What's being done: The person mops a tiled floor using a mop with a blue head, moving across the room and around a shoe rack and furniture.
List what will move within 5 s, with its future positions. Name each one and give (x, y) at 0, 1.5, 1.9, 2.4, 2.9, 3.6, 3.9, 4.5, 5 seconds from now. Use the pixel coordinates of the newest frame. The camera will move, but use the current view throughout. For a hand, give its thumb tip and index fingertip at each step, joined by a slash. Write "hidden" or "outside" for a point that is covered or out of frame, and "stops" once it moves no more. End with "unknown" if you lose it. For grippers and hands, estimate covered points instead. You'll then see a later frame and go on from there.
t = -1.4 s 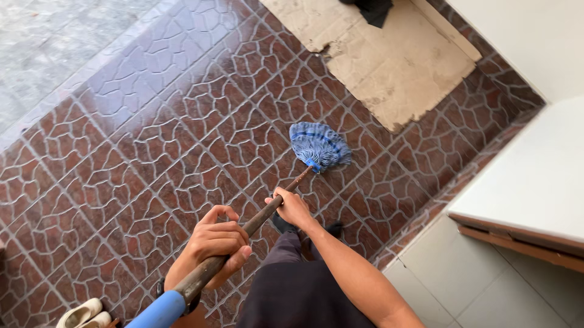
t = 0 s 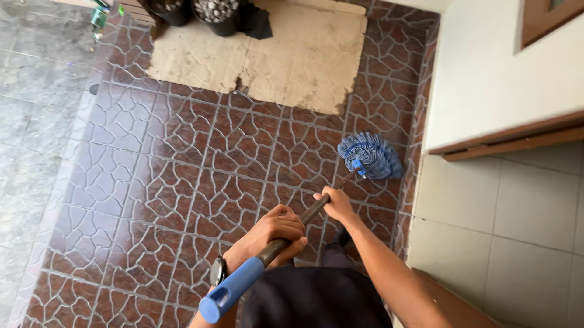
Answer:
mop with blue head: (328, 196) (376, 241) (344, 253) (239, 261) (231, 296) (343, 303) (329, 313) (199, 318) outside
left hand: (304, 243)/(291, 248) (364, 318)/(357, 314) outside outside outside outside outside outside outside
right hand: (315, 195)/(325, 200) (358, 232)/(365, 232) (325, 240)/(333, 243) (238, 243)/(244, 244) (225, 282)/(237, 279) (330, 278)/(339, 279) (320, 287)/(328, 289) (209, 289)/(217, 284) outside

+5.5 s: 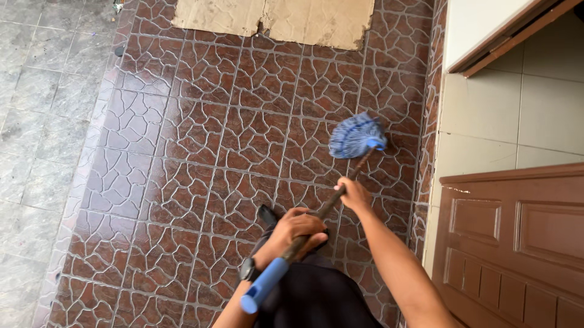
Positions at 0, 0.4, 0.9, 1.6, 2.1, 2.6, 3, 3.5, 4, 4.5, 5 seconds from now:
mop with blue head: (344, 187) (348, 207) (258, 193) (212, 220) (307, 241) (311, 263) (236, 238) (163, 250) (271, 273) (321, 309) (274, 275)
left hand: (324, 238)/(321, 233) (314, 249)/(308, 248) (200, 242)/(190, 244) (140, 276)/(133, 281) (264, 298)/(264, 292) (252, 315)/(250, 311) (150, 297)/(142, 296) (47, 309)/(34, 310) outside/(200, 327) outside (204, 322)/(192, 317)
right hand: (335, 187)/(340, 187) (339, 206)/(347, 207) (263, 188)/(268, 191) (223, 219)/(226, 218) (308, 231)/(314, 231) (309, 248)/(315, 252) (244, 225)/(252, 230) (177, 240)/(189, 245) (274, 257)/(279, 257) (319, 284)/(324, 288) (277, 247)/(281, 255)

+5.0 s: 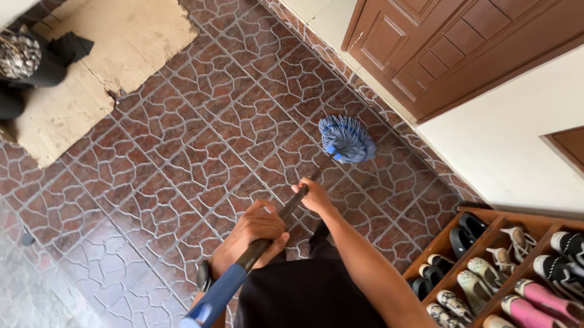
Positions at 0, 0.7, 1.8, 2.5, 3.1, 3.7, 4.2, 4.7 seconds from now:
mop with blue head: (306, 188) (335, 203) (417, 235) (366, 157) (336, 156) (414, 205) (413, 220) (358, 175)
left hand: (286, 235)/(276, 242) (329, 255)/(314, 259) (415, 258)/(402, 256) (352, 180)/(341, 181) (334, 199)/(320, 205) (405, 241)/(397, 237) (401, 244)/(389, 241) (338, 198)/(324, 195)
right hand: (293, 187)/(302, 189) (314, 199)/(320, 202) (384, 225)/(388, 231) (347, 162)/(346, 159) (313, 163)/(315, 163) (388, 202)/(391, 204) (385, 213)/(390, 217) (338, 173)/(341, 175)

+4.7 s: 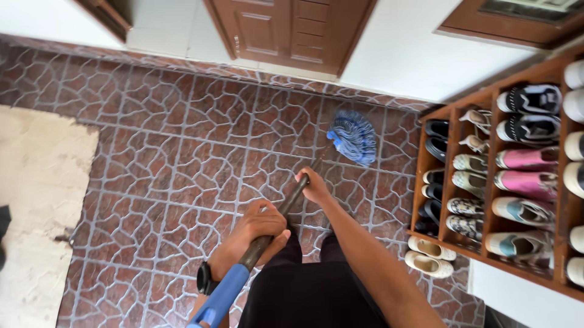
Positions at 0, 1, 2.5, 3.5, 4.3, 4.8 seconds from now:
mop with blue head: (307, 178) (351, 243) (240, 274) (341, 317) outside outside
left hand: (289, 235)/(275, 241) outside outside outside outside outside
right hand: (296, 177)/(300, 176) (327, 231)/(330, 227) (240, 251)/(242, 248) (324, 290)/(330, 286) (317, 301)/(324, 298) (237, 303)/(242, 296)

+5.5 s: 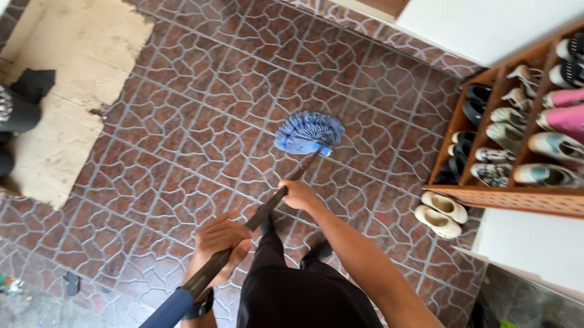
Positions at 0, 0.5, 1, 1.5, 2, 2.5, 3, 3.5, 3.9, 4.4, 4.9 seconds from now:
mop with blue head: (286, 189) (371, 199) (337, 199) (252, 165) (228, 188) (312, 204) (325, 215) (244, 157) (180, 146) (243, 201) (321, 263)
left hand: (250, 239)/(244, 244) (352, 242)/(350, 238) (309, 240)/(299, 245) (210, 217)/(200, 226) (161, 240)/(150, 252) (276, 255)/(268, 253) (278, 242)/(267, 242) (165, 167)/(152, 170) (77, 157)/(64, 162) (164, 230)/(156, 227) (264, 313)/(257, 302)
right hand: (279, 193)/(281, 190) (356, 196)/(362, 196) (325, 197)/(333, 199) (250, 169)/(258, 167) (231, 195)/(232, 190) (303, 202)/(310, 200) (318, 208)/(326, 209) (249, 160)/(255, 160) (185, 155)/(188, 157) (247, 203)/(246, 194) (313, 240)/(319, 242)

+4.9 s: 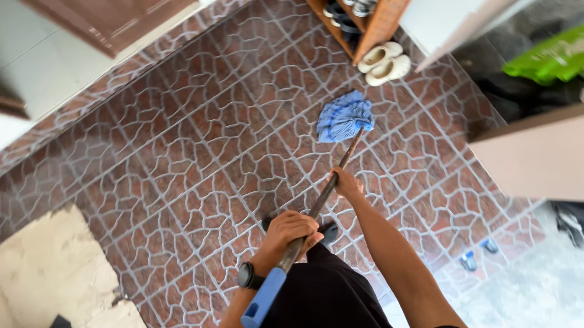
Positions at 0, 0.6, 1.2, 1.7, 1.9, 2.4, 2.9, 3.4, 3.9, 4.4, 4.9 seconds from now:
mop with blue head: (336, 175) (324, 179) (286, 134) (331, 183) (371, 198) (419, 246) (393, 169) (365, 125) (429, 170) (480, 214) (454, 199)
left hand: (322, 234)/(312, 236) (278, 192)/(268, 194) (252, 171)/(238, 177) (300, 221)/(285, 224) (349, 234)/(342, 232) (403, 263)/(396, 260) (384, 172)/(368, 170) (374, 146)/(357, 152) (452, 192)/(434, 192) (496, 241)/(478, 235) (460, 209)/(446, 208)
right hand: (325, 175)/(330, 172) (319, 181)/(325, 180) (281, 140)/(285, 137) (314, 183)/(320, 181) (359, 198)/(360, 187) (394, 241)/(402, 239) (370, 170)/(376, 171) (335, 132)/(341, 135) (394, 177)/(393, 171) (445, 216)/(450, 210) (421, 200)/(425, 197)

